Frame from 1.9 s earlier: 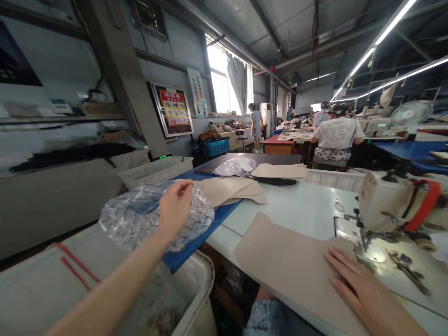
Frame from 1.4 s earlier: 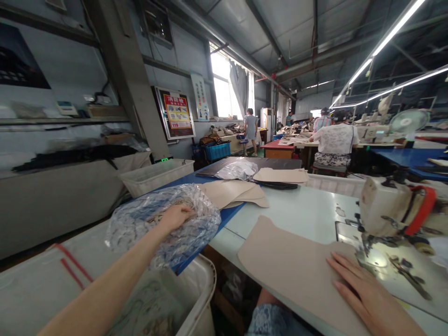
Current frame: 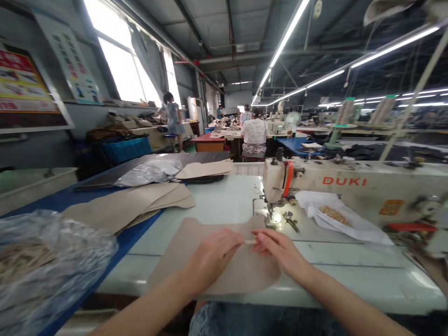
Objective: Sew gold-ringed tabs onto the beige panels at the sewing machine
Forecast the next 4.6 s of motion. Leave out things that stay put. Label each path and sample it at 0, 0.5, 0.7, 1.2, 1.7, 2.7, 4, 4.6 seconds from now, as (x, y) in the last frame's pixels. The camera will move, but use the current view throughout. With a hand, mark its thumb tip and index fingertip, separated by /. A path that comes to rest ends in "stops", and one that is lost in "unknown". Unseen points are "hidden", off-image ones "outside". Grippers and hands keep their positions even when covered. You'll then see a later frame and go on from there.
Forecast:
small beige tab: (249, 242) (265, 224) (251, 216) (254, 215) (254, 215) (255, 214) (262, 224) (257, 220)
small gold ring: hidden hidden hidden hidden hidden (312, 208) (260, 224) (260, 220)
left hand: (238, 244)/(243, 245) (265, 226)/(265, 233) (255, 217)/(253, 224) (256, 216)/(253, 222) (256, 216)/(253, 223) (256, 216)/(253, 222) (261, 221)/(256, 221) (261, 217)/(258, 219)
right hand: (257, 235)/(250, 236) (267, 226)/(265, 229) (296, 217)/(289, 218) (322, 207)/(321, 212) (323, 206)/(320, 210) (315, 210)/(316, 210) (261, 222)/(262, 221) (261, 219)/(262, 221)

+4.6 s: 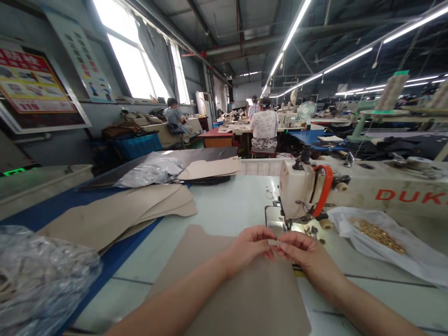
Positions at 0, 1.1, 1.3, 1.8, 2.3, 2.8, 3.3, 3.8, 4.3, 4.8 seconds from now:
small beige tab: (273, 243) (276, 246) (277, 245) (277, 246) (277, 246) (281, 244) (282, 241) (284, 242) stops
left hand: (279, 242)/(274, 241) (275, 249)/(271, 248) (278, 248)/(271, 245) (274, 245)/(272, 245) (275, 246)/(275, 249) (274, 241)/(277, 241) (272, 249)/(279, 241) (281, 241)/(281, 251) stops
right hand: (280, 245)/(279, 243) (284, 249)/(284, 253) (284, 248)/(285, 251) (283, 249)/(281, 244) (283, 249)/(281, 254) (289, 249)/(286, 255) (283, 246)/(289, 249) (286, 243)/(290, 247) (294, 243)/(291, 249) (297, 255)/(296, 256)

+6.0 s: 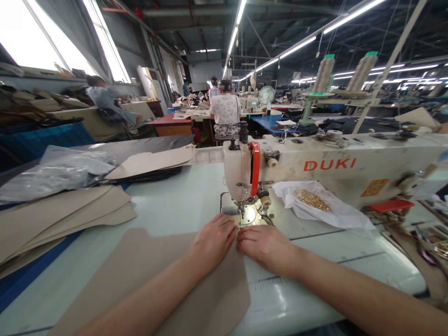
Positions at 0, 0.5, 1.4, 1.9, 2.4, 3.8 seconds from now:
beige panel: (168, 282) (169, 280) (165, 286) (175, 274) (181, 261) (179, 267)
small beige tab: (238, 228) (238, 227) (237, 226) (242, 219) stops
left hand: (236, 228)/(236, 236) (236, 227)/(237, 235) (235, 230)/(240, 233) (240, 224)/(245, 225) (241, 218)/(244, 219) (239, 219)/(244, 219)
right hand: (242, 250)/(241, 253) (241, 250)/(241, 253) (240, 243)/(242, 245) (245, 238)/(246, 238) (245, 230)/(245, 230) (246, 231)/(245, 231)

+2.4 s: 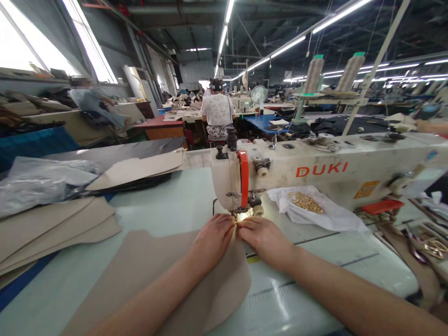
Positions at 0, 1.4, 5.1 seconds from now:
beige panel: (170, 280) (168, 287) (141, 173)
right hand: (240, 239)/(239, 239) (241, 240)/(239, 240) (238, 255)/(237, 263)

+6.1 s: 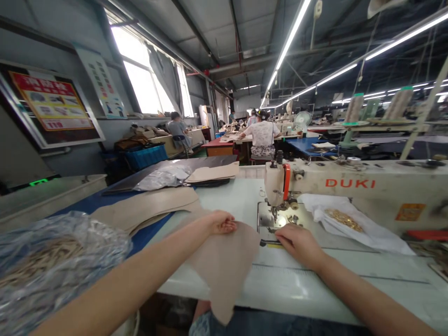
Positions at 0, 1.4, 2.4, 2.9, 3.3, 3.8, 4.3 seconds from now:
beige panel: (221, 257) (215, 274) (215, 278) (213, 272) stops
small beige tab: hidden hidden hidden hidden hidden (61, 218) (252, 235)
left hand: (238, 219)/(237, 220) (207, 245)/(199, 236) (174, 247)/(180, 247) (77, 260)/(66, 265) unknown
right hand: (278, 236)/(276, 242) (258, 271)/(250, 248) (227, 278)/(216, 257) unknown

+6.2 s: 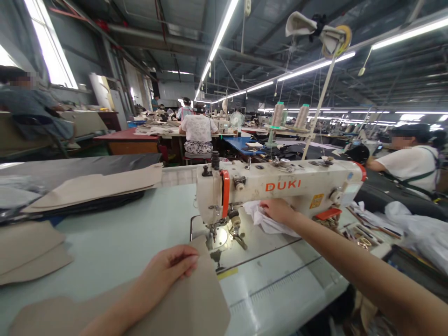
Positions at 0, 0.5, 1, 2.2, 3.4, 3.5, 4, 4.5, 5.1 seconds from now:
small beige tab: (196, 255) (201, 257) (195, 256) (198, 255) (192, 268) (192, 267) (193, 264) (197, 263) (196, 260)
small gold ring: hidden (253, 235) (201, 257) (203, 250) (195, 266) (193, 268) (192, 267) (197, 264) (195, 261)
left hand: (198, 258)/(197, 265) (199, 263)/(200, 264) (195, 258)/(194, 257) (196, 258)/(196, 263) (198, 268)/(194, 267) (192, 272)/(191, 269) (192, 269)/(188, 269) (200, 264)/(191, 261) (196, 263)/(190, 261)
right hand: (265, 209)/(260, 210) (253, 239)/(251, 239) (205, 258)/(203, 259) (203, 252)/(203, 250) (195, 266)/(199, 263) (194, 270)/(197, 263) (201, 264)/(200, 269) (202, 263)/(204, 267) (203, 261)/(200, 265)

